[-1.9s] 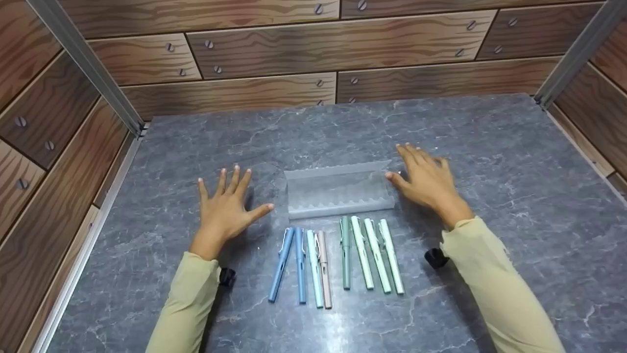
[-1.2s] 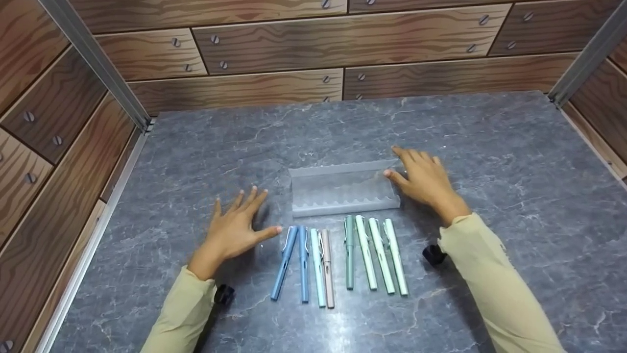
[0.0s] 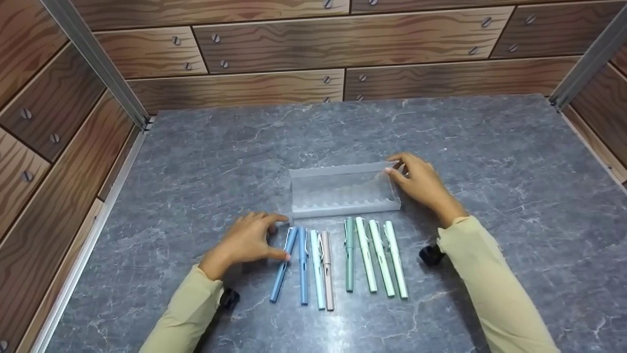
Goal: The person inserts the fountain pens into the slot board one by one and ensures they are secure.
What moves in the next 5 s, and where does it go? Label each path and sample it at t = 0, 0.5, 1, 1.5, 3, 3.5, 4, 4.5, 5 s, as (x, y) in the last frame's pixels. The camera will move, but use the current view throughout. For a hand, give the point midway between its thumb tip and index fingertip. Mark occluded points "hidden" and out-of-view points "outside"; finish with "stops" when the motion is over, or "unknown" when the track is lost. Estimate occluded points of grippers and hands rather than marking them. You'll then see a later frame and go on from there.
blue fountain pen: (283, 264) (283, 263) (284, 263) (284, 265) (285, 248) (291, 225) (298, 200) (296, 184) (297, 176)
left hand: (300, 241) (303, 245) (305, 246) (303, 247) (307, 228) (309, 204) (312, 181) (308, 166) (307, 160)

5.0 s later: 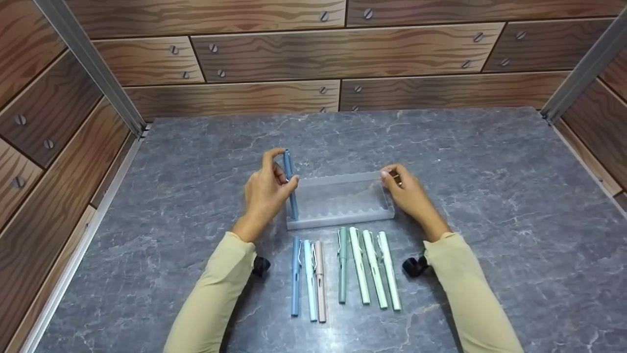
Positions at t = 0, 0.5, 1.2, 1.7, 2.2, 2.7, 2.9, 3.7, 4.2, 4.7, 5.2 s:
left hand: (301, 169) (302, 173) (304, 177) (304, 177) (306, 180) (312, 198) (315, 209) (318, 243) (317, 249) (314, 255) (312, 256)

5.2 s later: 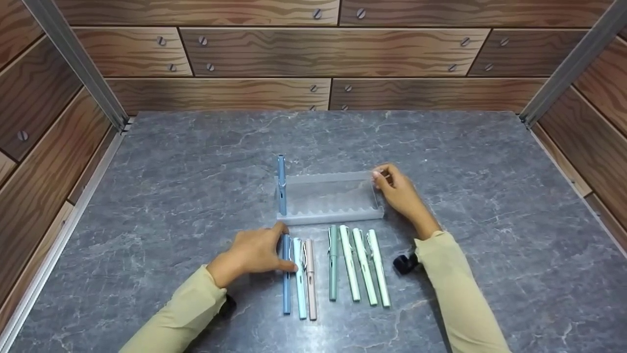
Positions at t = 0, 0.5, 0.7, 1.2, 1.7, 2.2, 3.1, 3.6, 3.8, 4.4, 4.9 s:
blue fountain pen: (286, 275) (284, 272) (281, 270) (280, 271) (278, 271) (281, 265) (288, 248) (292, 228) (294, 222) (295, 202) (295, 193)
left hand: (303, 253) (300, 251) (299, 250) (298, 250) (298, 249) (301, 243) (305, 225) (307, 208) (308, 202) (305, 186) (303, 178)

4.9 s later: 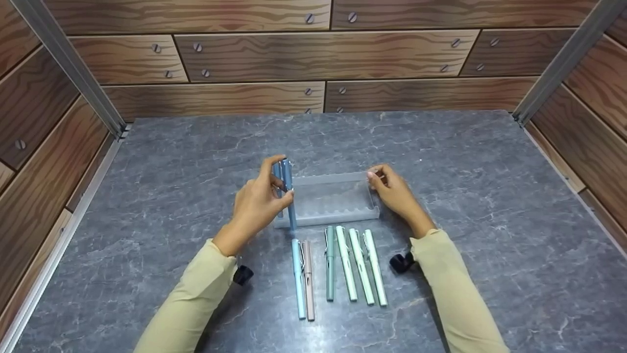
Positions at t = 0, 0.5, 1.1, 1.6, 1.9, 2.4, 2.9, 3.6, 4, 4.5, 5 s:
left hand: (299, 180) (298, 175) (298, 174) (299, 178) (299, 180) (300, 181) (301, 181) (301, 177) (300, 177) (305, 184) (311, 203)

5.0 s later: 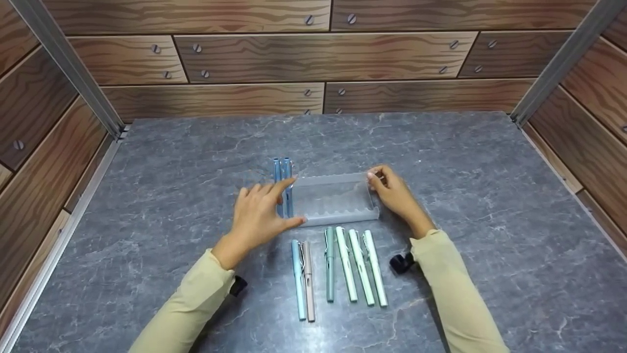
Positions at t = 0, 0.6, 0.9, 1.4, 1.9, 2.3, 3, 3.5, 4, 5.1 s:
light blue fountain pen: (298, 279) (298, 279) (298, 279) (298, 279) (298, 279) (298, 280) (293, 280) (292, 277) (289, 274) (295, 249)
left hand: (311, 204) (313, 229) (314, 240) (313, 252) (313, 257) (312, 259) (308, 258) (307, 256) (307, 253) (311, 228)

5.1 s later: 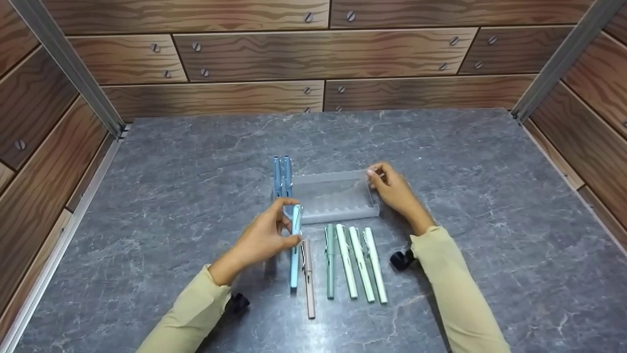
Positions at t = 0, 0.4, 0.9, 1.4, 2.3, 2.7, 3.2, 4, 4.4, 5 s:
light blue fountain pen: (295, 246) (297, 229) (301, 206) (300, 193) (300, 185) stops
left hand: (311, 225) (311, 209) (312, 191) (312, 180) stops

